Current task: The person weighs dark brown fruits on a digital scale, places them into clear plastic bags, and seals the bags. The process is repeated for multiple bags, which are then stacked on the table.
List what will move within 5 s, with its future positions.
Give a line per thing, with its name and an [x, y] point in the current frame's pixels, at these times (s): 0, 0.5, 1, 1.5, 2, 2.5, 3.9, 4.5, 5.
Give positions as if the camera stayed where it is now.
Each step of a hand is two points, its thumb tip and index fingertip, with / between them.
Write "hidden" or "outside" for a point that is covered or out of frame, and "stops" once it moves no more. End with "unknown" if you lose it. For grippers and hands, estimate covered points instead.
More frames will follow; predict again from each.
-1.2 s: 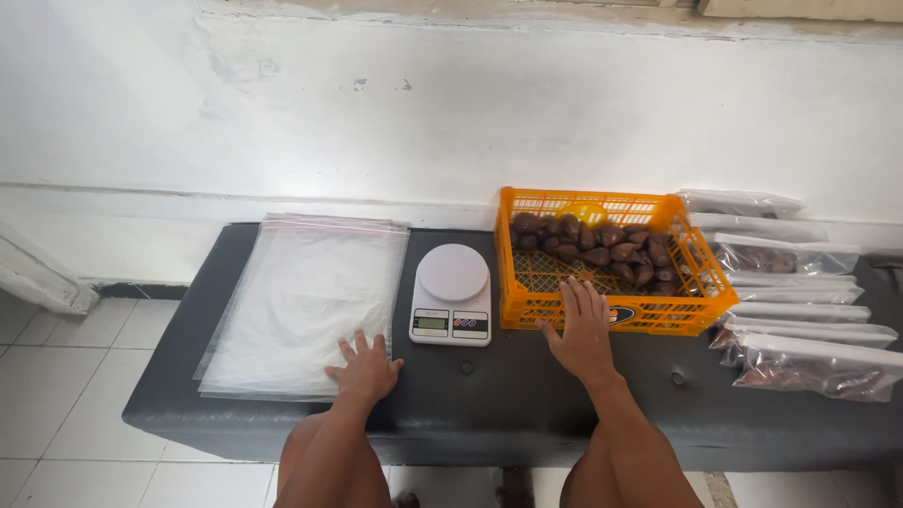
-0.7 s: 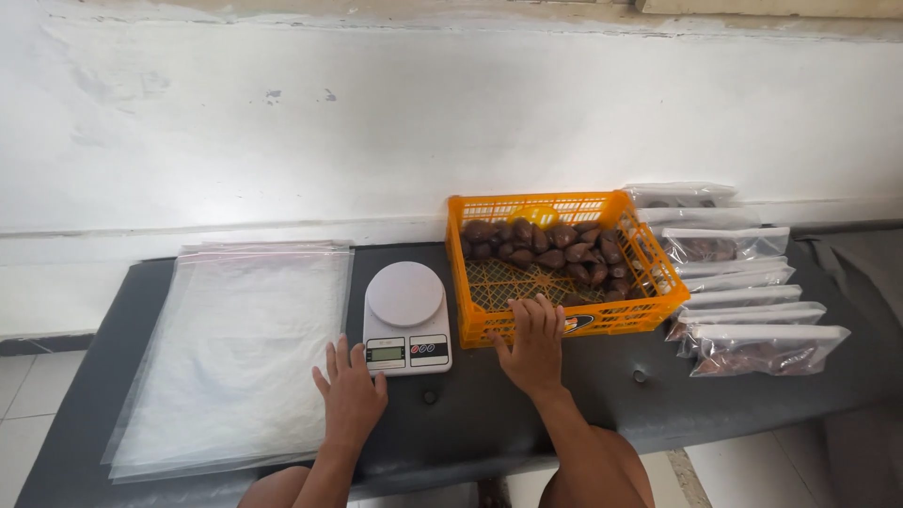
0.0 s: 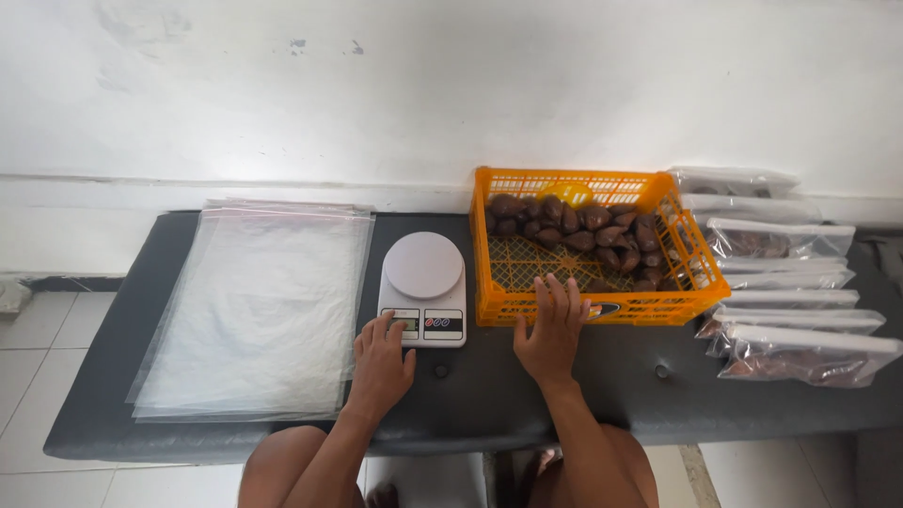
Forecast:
dark brown salak fruit: hidden hidden [640, 268] [614, 267] [503, 295] [439, 247] [412, 251] [417, 240] [417, 240]
dark brown salak fruit: hidden hidden [598, 287] [598, 287] [598, 287] [598, 287] [597, 270] [460, 241] [435, 241]
left hand: [412, 352]/[406, 327] [417, 354]/[420, 339] [416, 351]/[418, 335] [416, 351]/[418, 337] [449, 331]/[448, 305] [445, 260]/[433, 231] [424, 273]/[400, 244] [454, 258]/[447, 237] [428, 258]/[420, 243]
right hand: [519, 314]/[536, 280] [595, 304]/[582, 276] [633, 290]/[634, 290] [631, 268]/[626, 255] [492, 292]/[500, 274] [529, 254]/[529, 245] [585, 284]/[589, 273] [461, 261]/[470, 239] [475, 246]/[482, 222]

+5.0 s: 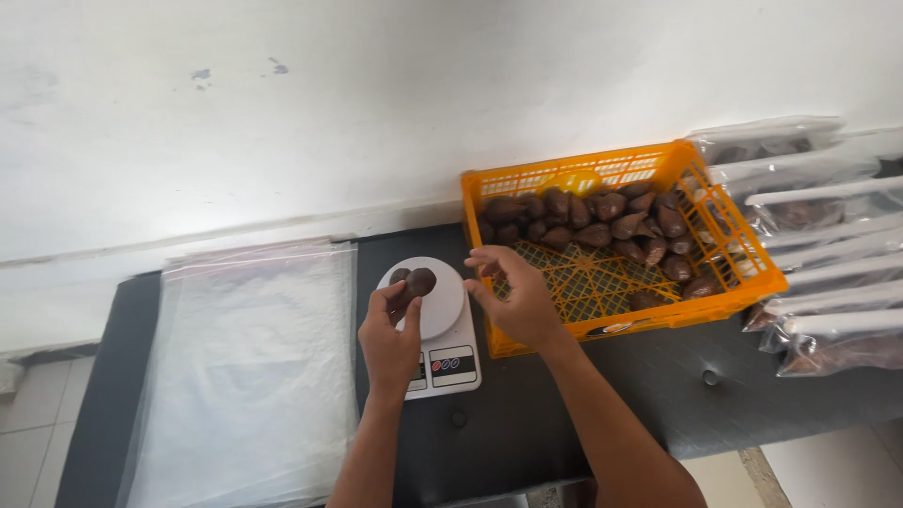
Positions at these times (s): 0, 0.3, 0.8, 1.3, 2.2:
left hand: [414, 301]/[402, 284] [423, 307]/[418, 293] [432, 311]/[423, 303] [396, 310]/[391, 293] [411, 314]/[406, 283]
right hand: [466, 283]/[470, 254] [473, 278]/[474, 260] [472, 277]/[473, 268] [409, 347]/[405, 324] [413, 326]/[422, 287]

